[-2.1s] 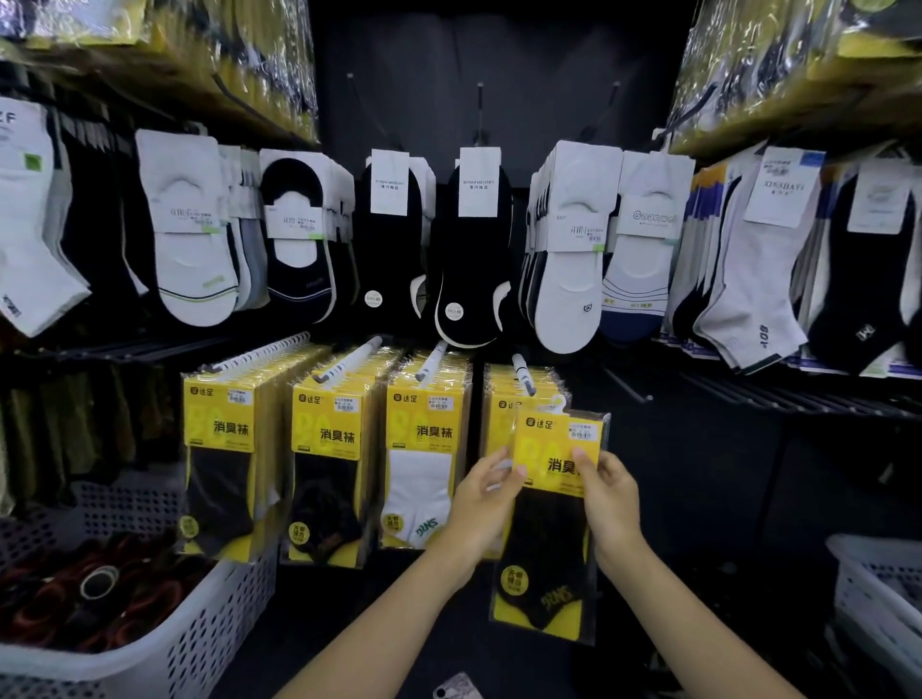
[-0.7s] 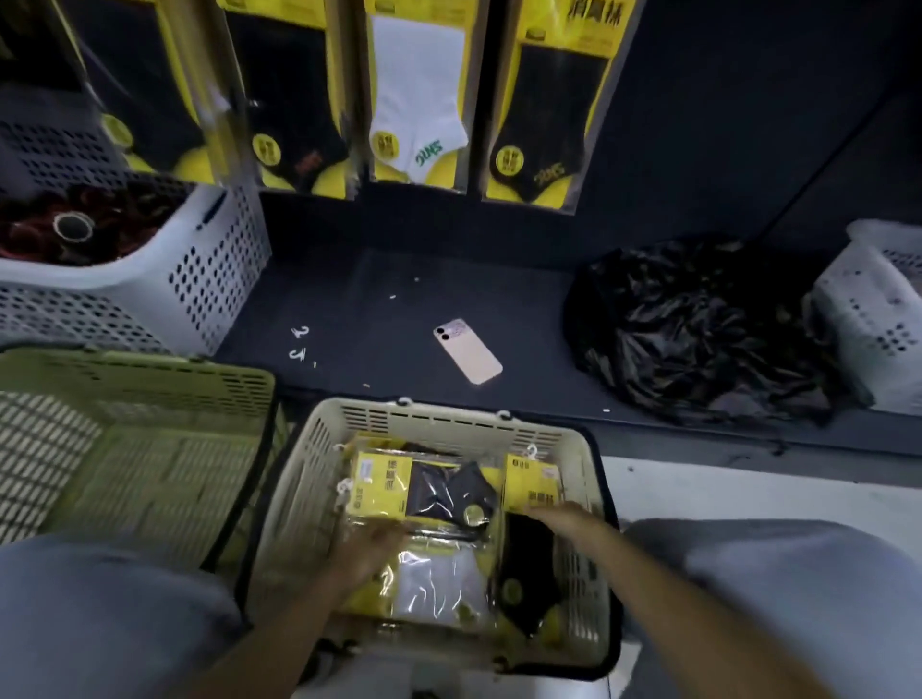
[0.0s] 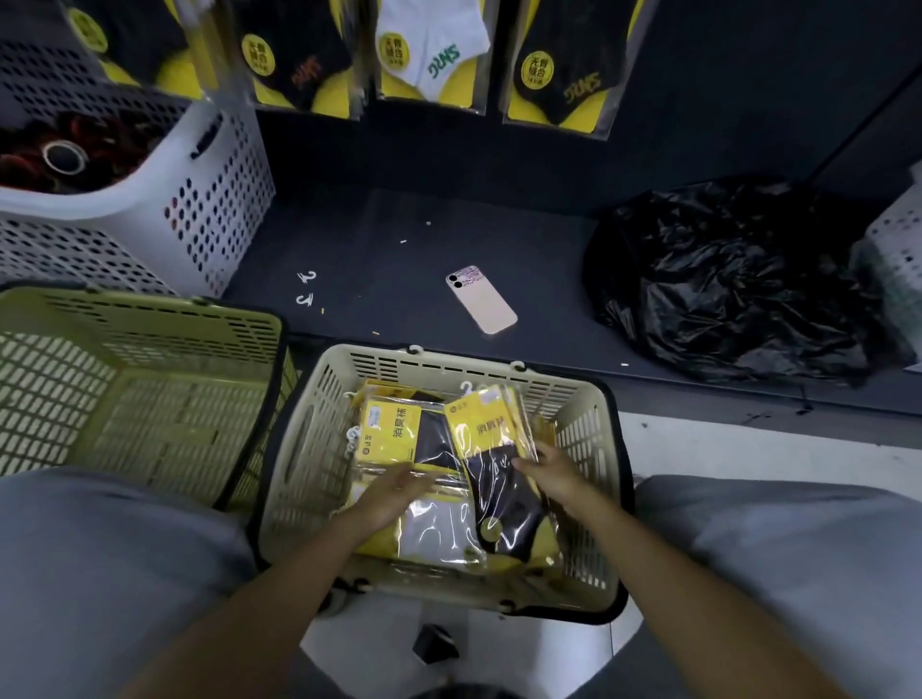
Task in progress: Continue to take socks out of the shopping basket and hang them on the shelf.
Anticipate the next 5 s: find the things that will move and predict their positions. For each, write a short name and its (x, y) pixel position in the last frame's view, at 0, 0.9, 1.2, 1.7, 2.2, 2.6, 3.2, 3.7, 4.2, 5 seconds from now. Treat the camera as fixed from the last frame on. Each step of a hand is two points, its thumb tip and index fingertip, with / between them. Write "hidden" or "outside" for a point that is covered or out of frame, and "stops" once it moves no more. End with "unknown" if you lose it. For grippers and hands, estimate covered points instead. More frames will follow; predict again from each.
yellow pack of plain black socks: (500, 471) (438, 481) (428, 518) (440, 471) (495, 312) (566, 191) (668, 7) outside outside outside
yellow pack of plain black socks: hidden hidden hidden hidden (464, 466) outside hidden hidden hidden hidden
yellow pack of white socks: (425, 530) (425, 530) (415, 528) (400, 525) (412, 269) (465, 31) outside outside outside outside
left hand: (437, 470)/(424, 461) (380, 458)/(373, 474) (372, 508)/(365, 510) (387, 443)/(374, 452) (441, 268)/(416, 243) (526, 155)/(516, 135) outside outside outside outside
right hand: (511, 461)/(521, 443) (485, 484)/(498, 474) (484, 516)/(502, 486) (475, 497)/(480, 484) (498, 272)/(495, 266) (623, 83)/(639, 61) outside outside outside outside

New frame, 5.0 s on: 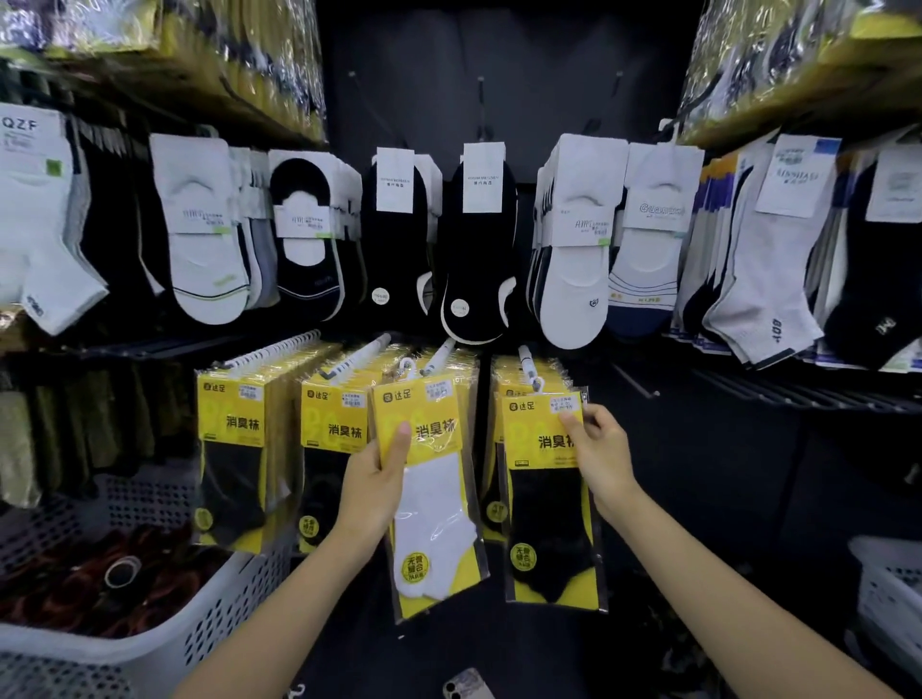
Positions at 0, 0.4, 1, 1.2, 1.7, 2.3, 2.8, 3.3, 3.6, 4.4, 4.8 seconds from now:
yellow pack of plain black socks: (550, 497) (510, 452) (510, 452) (510, 452) hidden hidden hidden hidden hidden hidden hidden
yellow pack of white socks: (429, 497) (438, 507) (547, 516) (555, 503) (528, 483) (537, 453) stops
yellow pack of charcoal socks: hidden hidden hidden hidden hidden outside outside outside outside (479, 676) (535, 606)
yellow pack of gray socks: hidden hidden hidden hidden hidden hidden hidden hidden hidden (412, 575) (392, 506)
left hand: (408, 422)/(401, 469) (419, 431)/(437, 448) (511, 464)/(512, 457) (515, 461)/(508, 445) (497, 457)/(486, 444) outside outside outside outside (461, 633)/(449, 599) (448, 532)/(441, 523)
right hand: (563, 411)/(559, 412) (572, 446)/(577, 452) (574, 453)/(566, 455) (577, 438)/(571, 441) (546, 437)/(550, 448) outside outside outside outside (504, 603)/(511, 594) (551, 519)/(546, 504)

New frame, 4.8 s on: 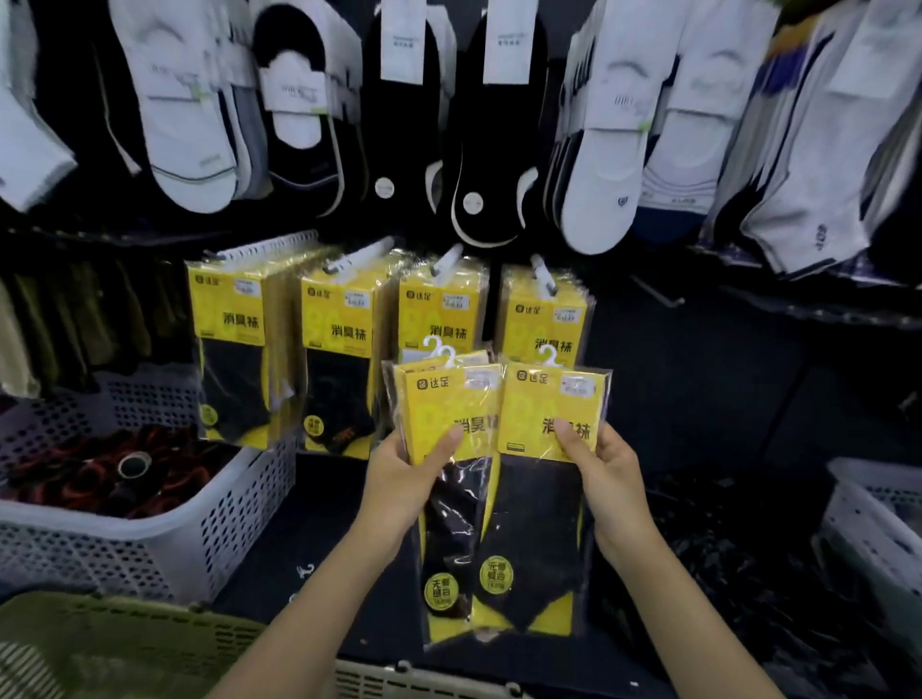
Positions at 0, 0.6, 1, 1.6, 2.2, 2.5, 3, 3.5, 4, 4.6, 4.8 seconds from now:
yellow pack of charcoal socks: (540, 497) (541, 407) (535, 381) (539, 303) hidden hidden hidden hidden hidden hidden hidden
yellow pack of gray socks: (399, 404) (458, 410) (488, 444) (548, 427) (536, 390) (553, 396) hidden hidden hidden hidden hidden
yellow pack of black socks with red logo: (449, 497) (418, 440) (438, 447) (453, 441) (437, 413) (481, 428) (546, 411) (536, 371) stops
left hand: (457, 428)/(449, 421) (409, 369)/(406, 363) (436, 376)/(433, 372) (452, 365)/(452, 351) (433, 338)/(432, 332) (486, 351)/(484, 342) (547, 369)/(508, 330) (531, 341)/(498, 313) (480, 506)/(467, 484) outside outside
right hand: (560, 420)/(556, 406) (558, 342)/(554, 343) (565, 346)/(591, 360) (585, 355)/(572, 357) (569, 341)/(577, 350) (588, 346)/(573, 357) (578, 329)/(576, 326) (556, 308)/(558, 312) (556, 492)/(559, 491) outside outside

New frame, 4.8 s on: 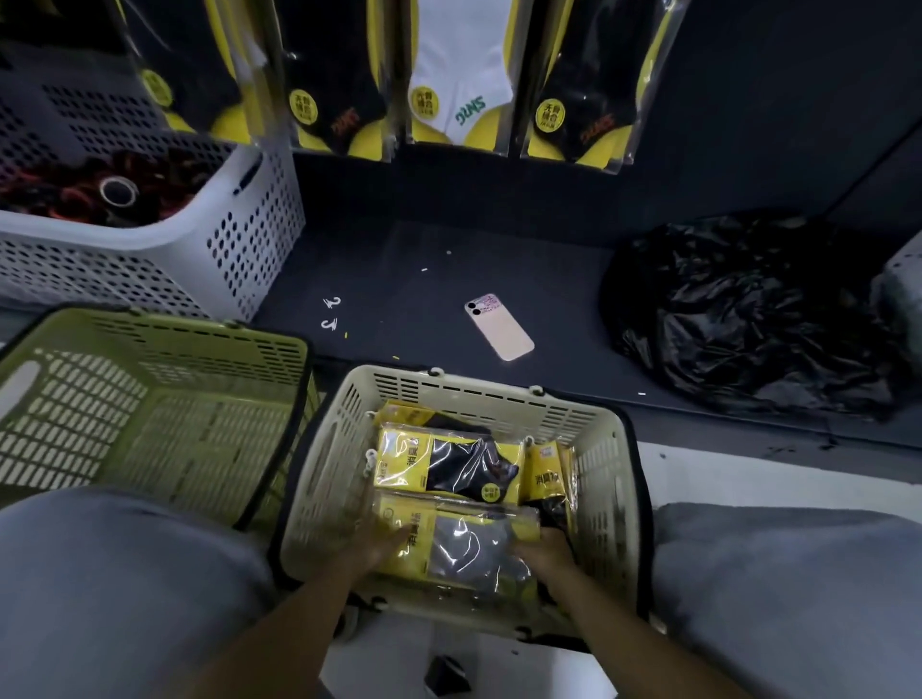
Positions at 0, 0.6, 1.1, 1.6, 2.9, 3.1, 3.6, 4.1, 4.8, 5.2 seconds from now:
yellow pack of gray socks: (455, 545) (483, 403) (484, 266) (578, 168) (494, 142) (496, 150) (492, 149) (674, 85) (626, 17) outside
yellow pack of black socks with red logo: hidden hidden (388, 198) (490, 35) outside outside outside (464, 55) (464, 66) (555, 113)
yellow pack of plain black socks: hidden hidden (351, 160) outside outside outside outside outside outside outside
left hand: (414, 523)/(387, 510) (410, 391)/(350, 394) (458, 246)/(458, 237) (522, 86)/(518, 94) outside outside outside outside/(390, 10) outside/(387, 11) outside/(526, 33)
right hand: (499, 545)/(505, 546) (533, 393)/(523, 395) (582, 291)/(602, 273) (615, 104)/(621, 105) outside outside outside outside outside outside

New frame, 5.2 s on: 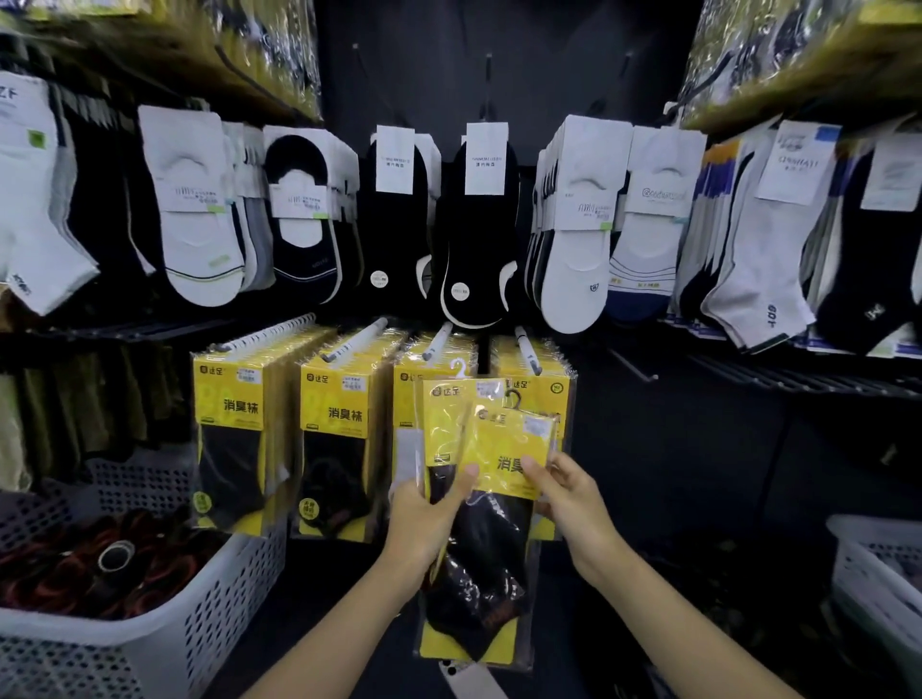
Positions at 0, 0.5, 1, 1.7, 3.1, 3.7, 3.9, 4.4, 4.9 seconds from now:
yellow pack of black socks with red logo: (487, 533) (552, 479) (529, 460) hidden hidden hidden hidden hidden hidden
yellow pack of plain black socks: (441, 440) (407, 475) (442, 483) (549, 482) (612, 413) stops
yellow pack of black socks with red logo: hidden hidden hidden hidden outside outside outside (493, 663) (702, 610)
yellow pack of black socks with olive logo: hidden hidden hidden hidden hidden hidden hidden (420, 633) (567, 548)
yellow pack of black socks with red logo: hidden hidden hidden hidden hidden hidden hidden (388, 591) (479, 493)
yellow pack of black socks with red logo: hidden hidden hidden hidden hidden hidden hidden (362, 585) (458, 486)
left hand: (474, 462)/(462, 488) (388, 430)/(362, 480) (423, 434)/(397, 482) (513, 444)/(494, 419) outside outside outside (468, 617)/(458, 598) (543, 540)/(520, 517)
right hand: (522, 457)/(517, 459) (564, 414)/(555, 412) (566, 448)/(572, 454) (559, 419)/(556, 412) outside outside outside (557, 674)/(556, 640) (601, 497)/(588, 502)

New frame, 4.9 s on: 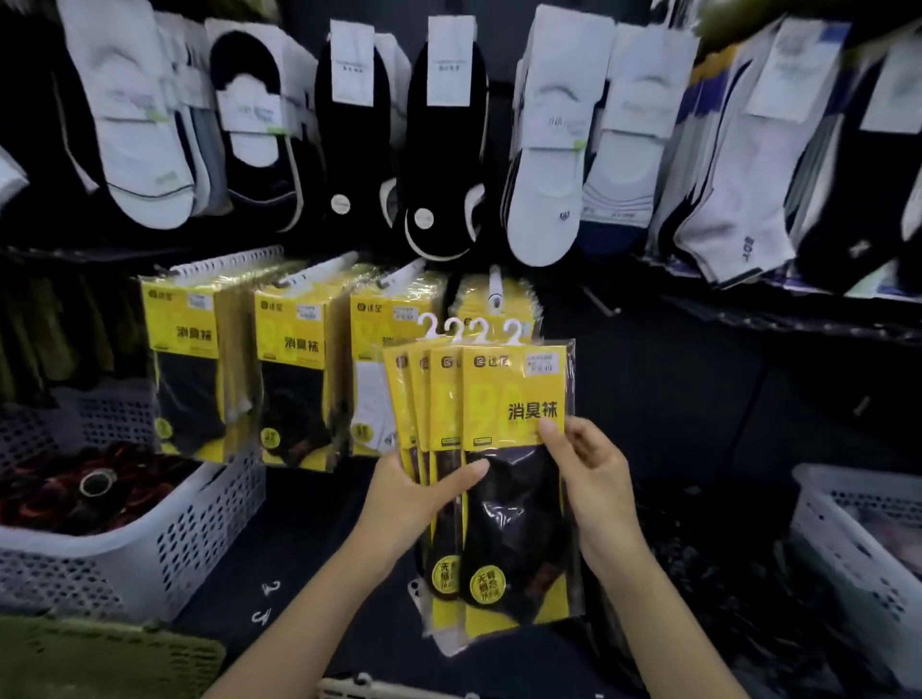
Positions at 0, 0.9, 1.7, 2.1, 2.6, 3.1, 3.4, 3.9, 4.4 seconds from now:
yellow pack of black socks with red logo: (519, 483) (642, 418) (624, 313) (624, 313) (624, 313) hidden hidden hidden hidden
yellow pack of black socks with olive logo: (447, 447) (479, 386) (515, 412) (588, 434) (624, 397) (611, 343) (611, 343) (611, 343) hidden
yellow pack of black socks with red logo: (421, 418) (394, 341) (447, 365) (478, 441) (465, 419) (487, 448) (514, 465) (616, 423) (589, 403)
yellow pack of black socks with red logo: (399, 411) (368, 343) (424, 369) (429, 370) (407, 347) (441, 362) (472, 366) (460, 421) (477, 419)
left hand: (480, 464)/(463, 444) (442, 358)/(430, 389) (482, 390)/(470, 398) (470, 376)/(475, 407) (445, 355)/(417, 397) (482, 378)/(468, 409) (519, 394)/(507, 390) (450, 363)/(423, 406) (471, 362)/(457, 405)
right hand: (540, 423)/(532, 430) (645, 383)/(632, 393) (587, 371)/(573, 375) (595, 378)/(586, 370) (626, 350)/(615, 343) (623, 380)/(617, 387) (567, 382)/(554, 381) (640, 346)/(632, 341) (631, 380)/(642, 387)

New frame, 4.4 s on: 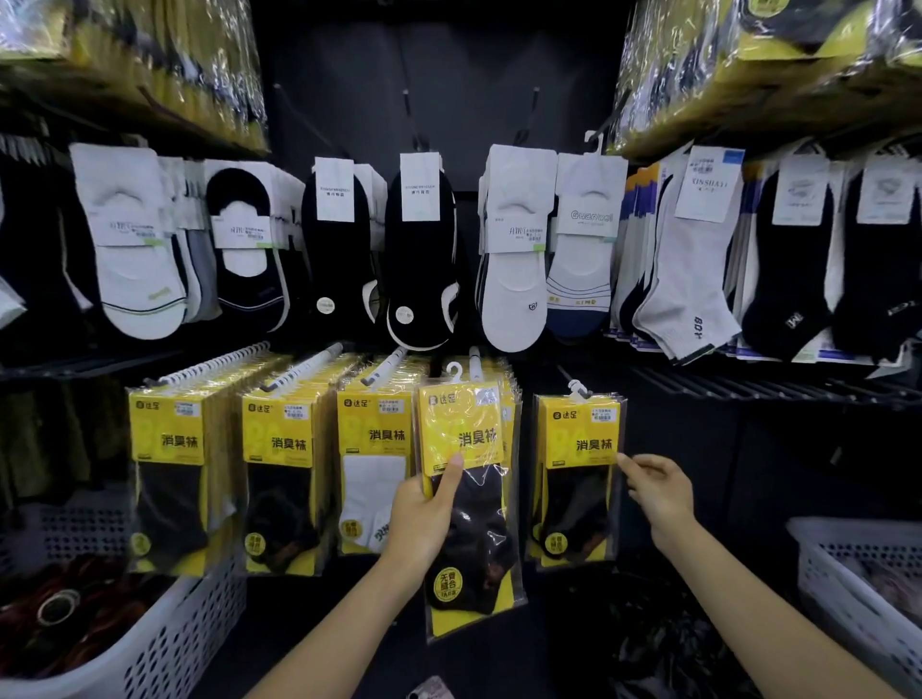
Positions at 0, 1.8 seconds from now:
yellow pack of black socks with red logo: (468, 504) (588, 455)
right hand: (613, 455)/(625, 460) outside

